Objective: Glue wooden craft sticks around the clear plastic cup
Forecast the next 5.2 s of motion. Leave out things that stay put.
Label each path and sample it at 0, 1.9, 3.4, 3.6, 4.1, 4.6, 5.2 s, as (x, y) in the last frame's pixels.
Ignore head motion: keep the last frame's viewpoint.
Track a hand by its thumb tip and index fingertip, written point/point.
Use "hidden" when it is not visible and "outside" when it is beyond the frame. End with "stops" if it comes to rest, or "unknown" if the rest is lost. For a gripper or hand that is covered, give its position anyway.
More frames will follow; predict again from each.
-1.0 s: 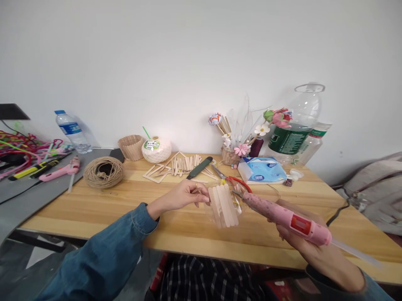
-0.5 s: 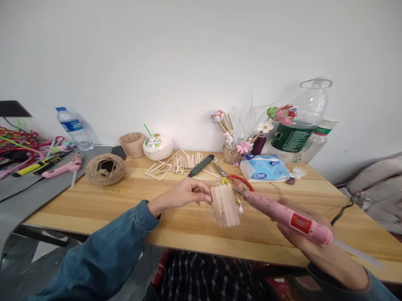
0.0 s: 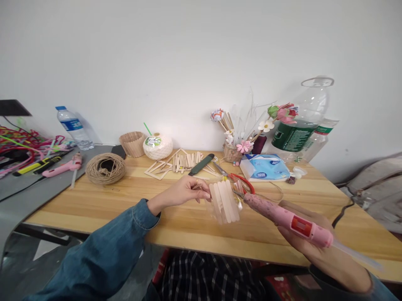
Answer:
clear plastic cup with craft sticks: (225, 201) (200, 191) (195, 193) (196, 194) (197, 205) stops
wooden craft stick: hidden hidden (209, 200) (205, 202) (203, 211) (201, 207) (198, 208)
left hand: (213, 198)/(210, 199) (190, 190)/(190, 194) (198, 193)/(203, 177) (194, 192)/(198, 189) (197, 202)/(201, 202) (196, 203)/(198, 204) (196, 202)/(198, 204)

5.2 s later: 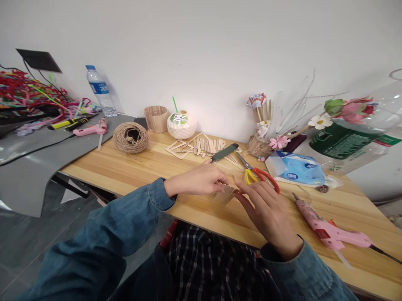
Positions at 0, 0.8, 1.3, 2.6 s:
clear plastic cup with craft sticks: (224, 192) (226, 192) (227, 191) (242, 183)
left hand: (225, 190)/(226, 191) (223, 187)/(228, 193) (226, 190)/(224, 194) (244, 211)/(246, 205)
right hand: (238, 194)/(234, 184) (234, 192)/(236, 195) (233, 190)/(236, 194) (244, 204)/(268, 169)

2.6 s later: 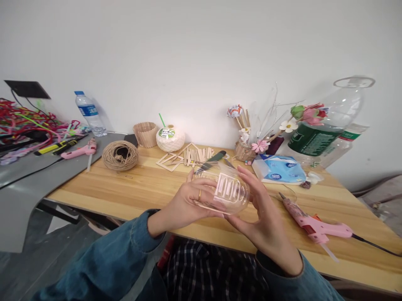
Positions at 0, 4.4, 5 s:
clear plastic cup with craft sticks: (221, 189) hidden (262, 221)
left hand: (225, 216)/(227, 210) (200, 189)/(204, 177) (219, 218)/(218, 185)

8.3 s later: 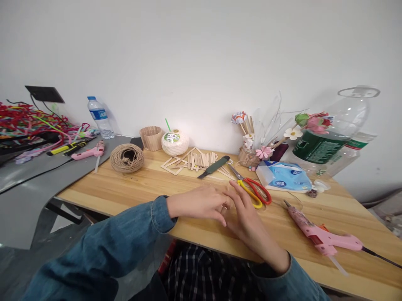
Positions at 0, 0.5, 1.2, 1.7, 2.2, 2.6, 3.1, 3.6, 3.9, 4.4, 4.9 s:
clear plastic cup with craft sticks: (225, 211) (213, 204) (214, 208) (214, 205) (216, 207) (216, 206) (216, 203) (215, 205) (216, 205) (218, 204) (221, 211)
left hand: (228, 222)/(227, 213) (203, 208)/(202, 209) (203, 211)/(199, 210) (208, 213)/(206, 207) (214, 215)/(208, 210) (213, 213)/(208, 210) (208, 215)/(220, 198) (210, 203)/(208, 204) (210, 204)/(207, 203) (220, 210)/(218, 202) (227, 215)/(228, 215)
right hand: (225, 213)/(224, 192) (221, 213)/(221, 213) (221, 211)/(220, 217) (222, 209)/(223, 216) (221, 212)/(221, 218) (221, 211)/(222, 217) (223, 215)/(219, 198) (225, 202)/(225, 206) (225, 204)/(222, 201) (239, 206)/(240, 200) (318, 246)/(310, 233)

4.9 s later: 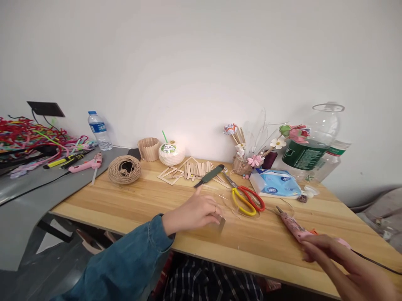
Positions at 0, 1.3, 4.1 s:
clear plastic cup with craft sticks: (215, 219) (194, 213) (245, 217)
pink hot glue gun: (305, 237) (305, 237) (355, 265)
left hand: (220, 223)/(221, 223) (200, 163)/(201, 162) (247, 217)/(245, 208)
right hand: (302, 248)/(297, 236) (188, 229)/(190, 193) (313, 245)/(300, 246)

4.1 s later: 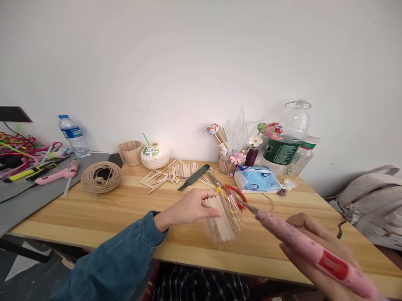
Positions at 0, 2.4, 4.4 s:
clear plastic cup with craft sticks: (222, 217) (219, 213) (194, 200)
pink hot glue gun: (317, 254) (286, 252) (314, 217)
left hand: (223, 216)/(223, 208) (220, 208)/(217, 204) (193, 198)/(193, 196)
right hand: (283, 238)/(274, 240) (270, 248)/(248, 226) (317, 221)/(316, 232)

